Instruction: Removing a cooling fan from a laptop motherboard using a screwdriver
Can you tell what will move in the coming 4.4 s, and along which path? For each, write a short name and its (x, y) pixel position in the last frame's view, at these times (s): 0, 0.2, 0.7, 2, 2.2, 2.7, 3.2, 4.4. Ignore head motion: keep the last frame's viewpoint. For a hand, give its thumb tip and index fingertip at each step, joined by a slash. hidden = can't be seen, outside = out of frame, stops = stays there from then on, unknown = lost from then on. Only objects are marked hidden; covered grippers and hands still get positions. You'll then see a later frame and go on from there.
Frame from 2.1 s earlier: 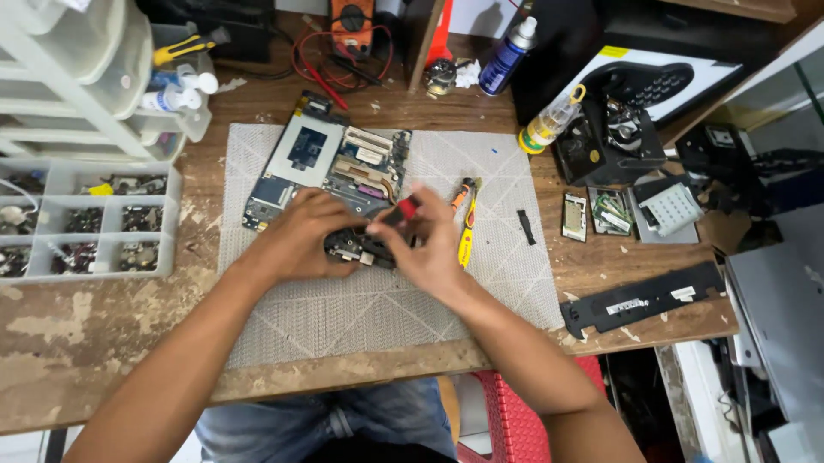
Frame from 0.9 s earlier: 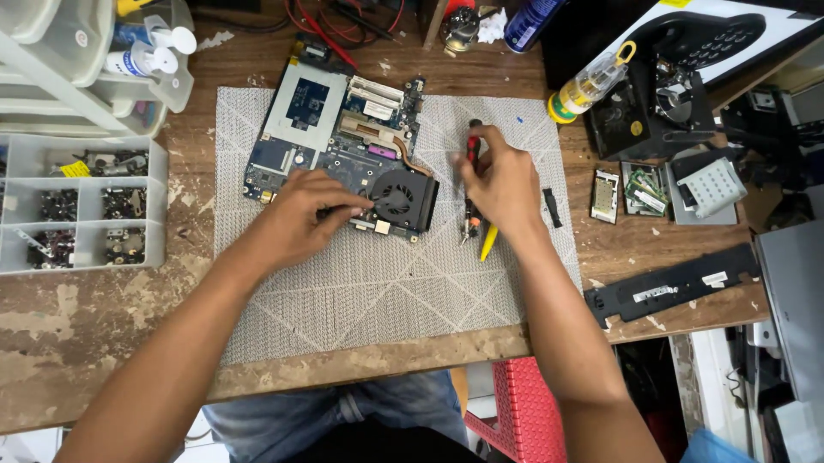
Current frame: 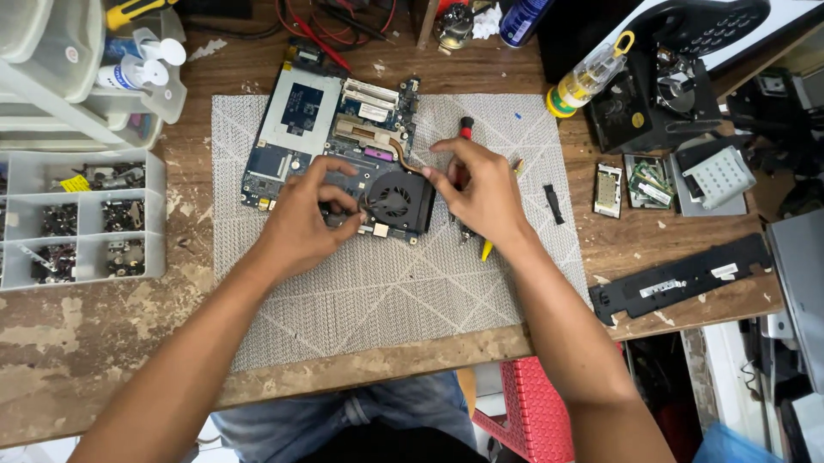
blue laptop motherboard with fan: (336, 148) (337, 148) (338, 145) (347, 145) stops
left hand: (359, 229)/(356, 179) (360, 226)/(355, 176) (360, 228)/(350, 176) (354, 228)/(357, 169) (358, 233)/(363, 174) (369, 231)/(369, 182) (376, 235)/(370, 178) (372, 223)/(363, 176)
right hand: (427, 176)/(428, 154) (427, 178)/(427, 157) (424, 179)/(420, 162) (424, 189)/(419, 173) (424, 189)/(419, 173) (425, 192)/(422, 175) (428, 193)/(424, 176) (421, 207)/(416, 187)

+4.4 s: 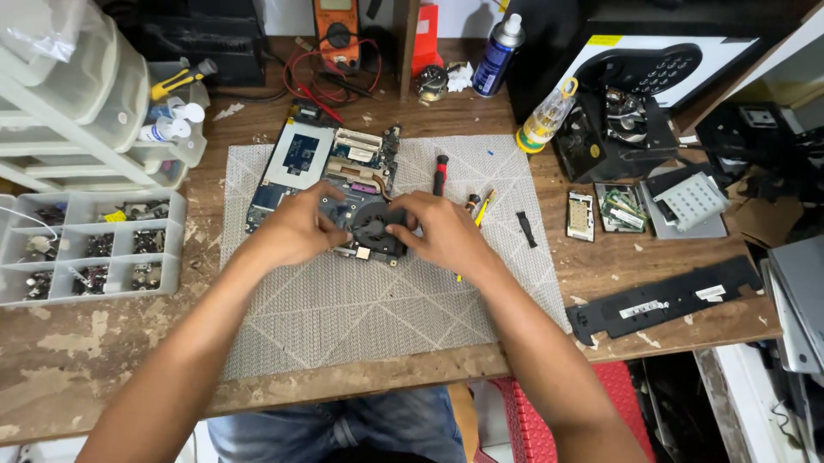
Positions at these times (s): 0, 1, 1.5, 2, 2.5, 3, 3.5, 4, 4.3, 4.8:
red and black screwdriver: (439, 184) (439, 184) (439, 184) (436, 196) (428, 174) (420, 187) (422, 192) (429, 180) (446, 188) (428, 201)
left hand: (348, 244)/(344, 206) (355, 247)/(360, 203) (350, 241)/(359, 188) (384, 256)/(395, 206) (379, 265)/(391, 208) (381, 265)/(393, 232) (382, 264)/(393, 242) (383, 264)/(389, 257) (385, 266)/(397, 237) (394, 258)/(401, 213)
right hand: (393, 231)/(389, 214) (389, 239)/(385, 224) (427, 211)/(422, 192) (424, 206)/(436, 174) (426, 185)/(450, 130) (411, 207)/(435, 147) (415, 210)/(442, 155) (422, 198)/(451, 137) (439, 195)/(466, 144) (469, 205)/(486, 189)

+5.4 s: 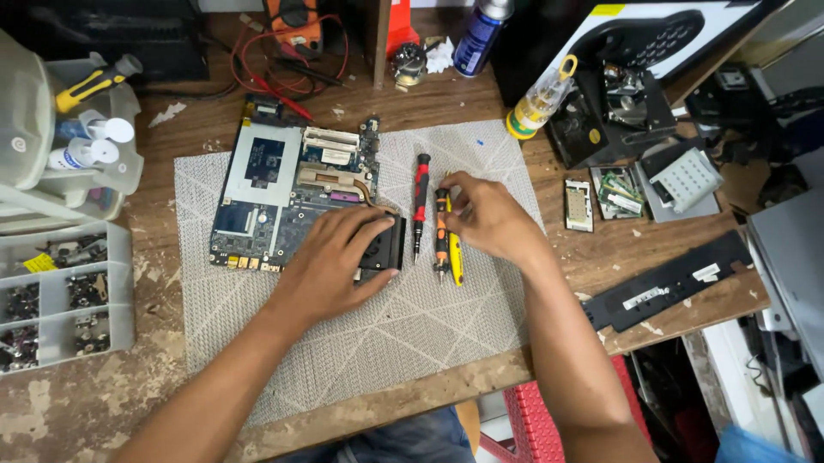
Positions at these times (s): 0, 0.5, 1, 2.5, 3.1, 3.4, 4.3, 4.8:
blue laptop motherboard with fan: (299, 190) (301, 190) (308, 195) (283, 203) (289, 201) (296, 202) (286, 218) (282, 230)
orange and black screwdriver: (442, 234) (432, 251) stops
yellow-handled small brush: (453, 240) (450, 235) (454, 198) (410, 261) (421, 258) (438, 191) (466, 237) (420, 240)
left hand: (390, 274)/(392, 222) (392, 273)/(394, 222) (395, 270)/(396, 223) (376, 270)/(350, 238) (385, 269)/(355, 238) (391, 275)/(376, 240) (395, 281)/(384, 238) (388, 276)/(369, 221)
right hand: (447, 222)/(441, 192) (446, 235)/(447, 179) (447, 217)/(440, 192) (418, 237)/(429, 244) (423, 231)/(430, 235) (444, 179)/(449, 177) (452, 208)/(451, 184) (427, 218)/(417, 195)

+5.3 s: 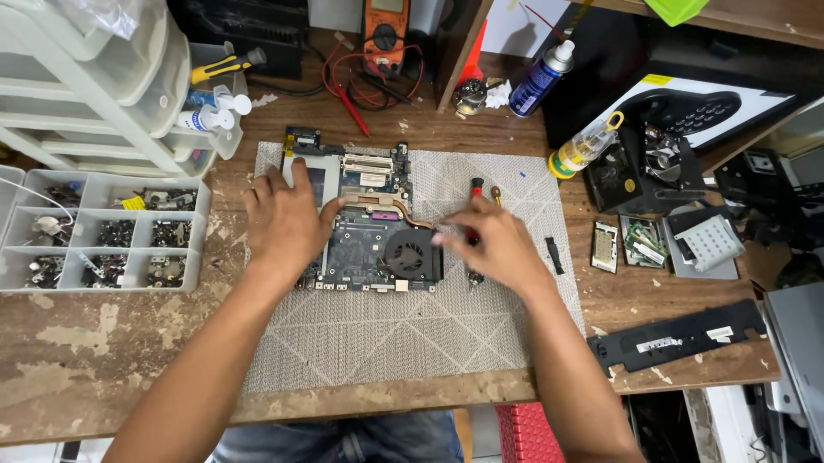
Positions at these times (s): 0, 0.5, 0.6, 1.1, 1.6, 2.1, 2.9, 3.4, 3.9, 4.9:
blue laptop motherboard with fan: (350, 216) (355, 217) (357, 214) (368, 186) (382, 195) (404, 190) (409, 206) (395, 225) (388, 243) (366, 283)
left hand: (338, 208)/(295, 168) (328, 182)/(292, 163) (315, 169)/(289, 151) (295, 139)/(294, 129) (298, 177)/(304, 188) (291, 191)/(308, 170) (292, 178)/(311, 164) (305, 196)/(311, 184) (315, 191)/(320, 173) (293, 211)/(332, 183)
right hand: (438, 240)/(441, 226) (423, 303)/(430, 235) (426, 307)/(429, 233) (432, 259)/(452, 212) (477, 213)/(470, 214) (500, 204)/(507, 215) (501, 212)/(508, 230) (487, 208)/(487, 213) (461, 216)/(462, 200) (439, 268)/(418, 222)

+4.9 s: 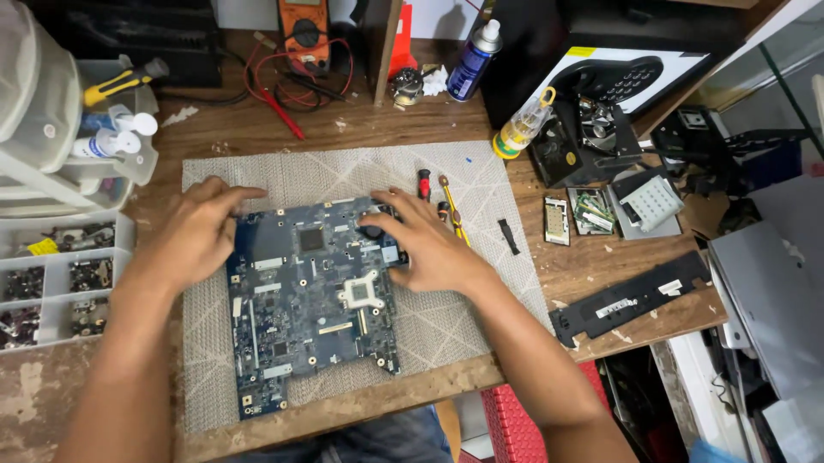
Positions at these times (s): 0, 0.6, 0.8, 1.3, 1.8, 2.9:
yellow-handled small brush: (455, 215) (457, 228) (464, 215) (330, 232) (313, 231) (280, 246)
left hand: (226, 229)/(265, 194) (308, 259)/(306, 218) (309, 254)/(307, 214) (298, 258)/(297, 215) (296, 256)/(298, 215) (295, 220)/(296, 208)
right hand: (392, 267)/(361, 224) (454, 218)/(453, 211) (466, 201)/(469, 189) (353, 228)/(350, 225) (342, 230)/(348, 231) (316, 245)/(318, 245)

